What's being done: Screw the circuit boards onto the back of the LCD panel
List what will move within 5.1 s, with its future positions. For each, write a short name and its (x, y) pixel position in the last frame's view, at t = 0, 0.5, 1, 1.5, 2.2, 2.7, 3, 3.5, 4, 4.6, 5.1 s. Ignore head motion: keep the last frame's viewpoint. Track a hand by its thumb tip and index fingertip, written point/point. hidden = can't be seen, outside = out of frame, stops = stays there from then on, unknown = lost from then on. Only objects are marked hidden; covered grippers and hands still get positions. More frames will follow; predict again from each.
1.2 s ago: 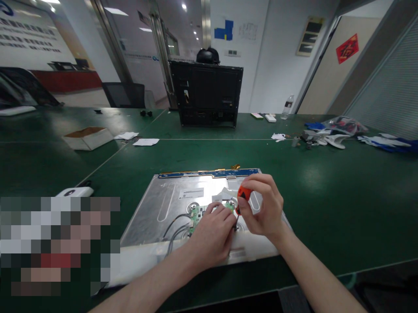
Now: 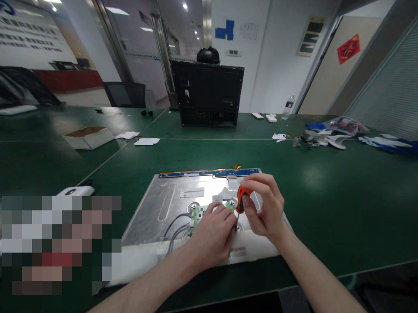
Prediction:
right hand: (246, 199)/(240, 188) (240, 203)/(241, 188) (243, 201)/(240, 188) (242, 200)/(241, 188) (240, 202)/(241, 186) (244, 201)/(238, 188) (243, 200)/(238, 187) (236, 199)/(236, 186) (239, 201)/(236, 185) stops

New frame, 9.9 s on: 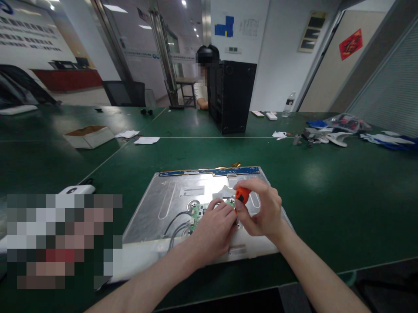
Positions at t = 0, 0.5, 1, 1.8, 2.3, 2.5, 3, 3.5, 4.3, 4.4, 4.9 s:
orange and black screwdriver: (242, 196) (244, 198) (253, 199) (258, 192) (260, 215) (261, 214) (270, 202) (281, 198) (307, 194) (314, 199) (309, 211)
silver LCD panel: (201, 217) (201, 217) (201, 217) (201, 217) (207, 218) (210, 217) (234, 219) (256, 212) (278, 205) (281, 204) (277, 204)
left hand: (232, 224)/(238, 225) (232, 225)/(241, 222) (235, 225)/(240, 223) (166, 229)/(168, 214) (151, 251)/(152, 225) (154, 249)/(156, 224) (189, 250)/(186, 221) (224, 246)/(212, 217) (250, 236)/(234, 207) stops
right hand: (240, 203)/(236, 189) (237, 201)/(236, 189) (247, 200)/(246, 188) (257, 191)/(253, 186) (258, 213)/(256, 206) (260, 213)/(258, 204) (264, 200)/(267, 205) (276, 196)/(278, 201) (299, 193)/(300, 198) (301, 199)/(301, 203) (307, 213)/(303, 214)

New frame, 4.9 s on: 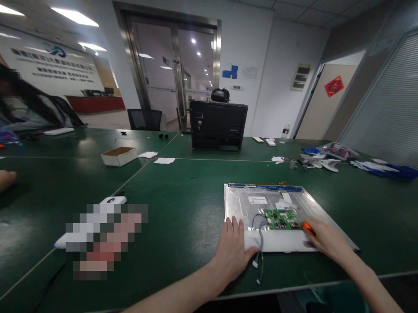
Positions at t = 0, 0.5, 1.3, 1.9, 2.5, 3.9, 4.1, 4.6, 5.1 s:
orange and black screwdriver: (308, 229) (312, 210) (291, 203) (318, 216) (305, 209) (332, 213) (305, 220) (211, 257) (158, 309)
silver LCD panel: (278, 217) (286, 215) (302, 212) (307, 209) (317, 209) (360, 208) (340, 212) (271, 228) (233, 236)
left hand: (257, 247)/(242, 221) (266, 247)/(252, 219) (287, 244)/(274, 219) (293, 240)/(282, 217) (298, 235)/(291, 218) (212, 270)/(220, 266) (218, 260)/(225, 252) (222, 221)/(227, 212) (207, 222)/(210, 213)
right hand: (306, 230)/(303, 232) (308, 212)/(305, 213) (289, 204)/(288, 206) (310, 218)/(308, 219) (298, 209)/(300, 213) (327, 210)/(333, 223) (300, 218)/(308, 228) (208, 260)/(216, 242) outside/(162, 291)

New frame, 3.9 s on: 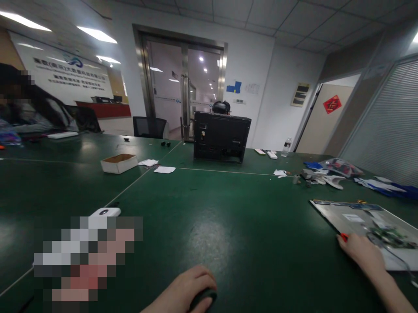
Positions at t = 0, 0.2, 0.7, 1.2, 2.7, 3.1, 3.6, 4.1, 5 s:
orange and black screwdriver: (344, 237) (315, 244) (211, 286) outside (265, 237) (258, 239) (253, 236) (243, 224) (254, 252)
silver LCD panel: (376, 233) (355, 237) (279, 253) (236, 261) (219, 260) stops
green circuit board with cables: (389, 237) (389, 237) (389, 237) (389, 237) (389, 237) (389, 237) (389, 237) (389, 237) (224, 260)
left hand: (212, 306)/(221, 301) (220, 293)/(228, 282) (225, 243)/(230, 231) (207, 242)/(211, 231) (192, 258)/(190, 265) (196, 240)/(198, 241) (201, 232)/(203, 237) (201, 231)/(203, 230) (204, 234)/(207, 233)
right hand: (339, 233)/(346, 248) (309, 241)/(319, 253) (207, 290)/(217, 267) outside (260, 242)/(260, 247) (255, 242)/(249, 240) (251, 240)/(251, 241) (242, 231)/(242, 232) (251, 253)/(243, 247)

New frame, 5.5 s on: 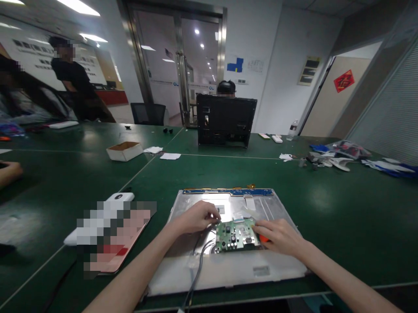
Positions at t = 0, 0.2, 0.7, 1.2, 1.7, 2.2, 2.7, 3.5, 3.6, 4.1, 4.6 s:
orange and black screwdriver: (263, 237) (264, 227) (259, 207) (261, 230) (265, 240) (262, 236) (263, 236) (275, 219) (276, 221) (273, 218) (268, 205)
green circuit board with cables: (238, 236) (237, 227) (232, 213) (234, 226) (235, 236) (235, 237) (237, 237) (236, 237) (236, 237) (238, 231) (238, 231)
left hand: (215, 222)/(220, 225) (214, 222)/(220, 226) (213, 223)/(214, 227) (211, 225)/(218, 225) (216, 226)/(219, 226) (215, 243)/(219, 226) (217, 251)/(219, 228) (213, 253)/(219, 227) (213, 253)/(219, 226) (222, 227)/(217, 220) (211, 204)/(211, 203)
right hand: (261, 236)/(252, 232) (256, 227)/(253, 227) (247, 207)/(256, 216) (256, 226)/(252, 228) (265, 241)/(254, 237) (253, 253)/(246, 220) (254, 252)/(246, 221) (271, 197)/(264, 215) (270, 201)/(266, 220) (271, 200)/(266, 216) (268, 189)/(262, 204)

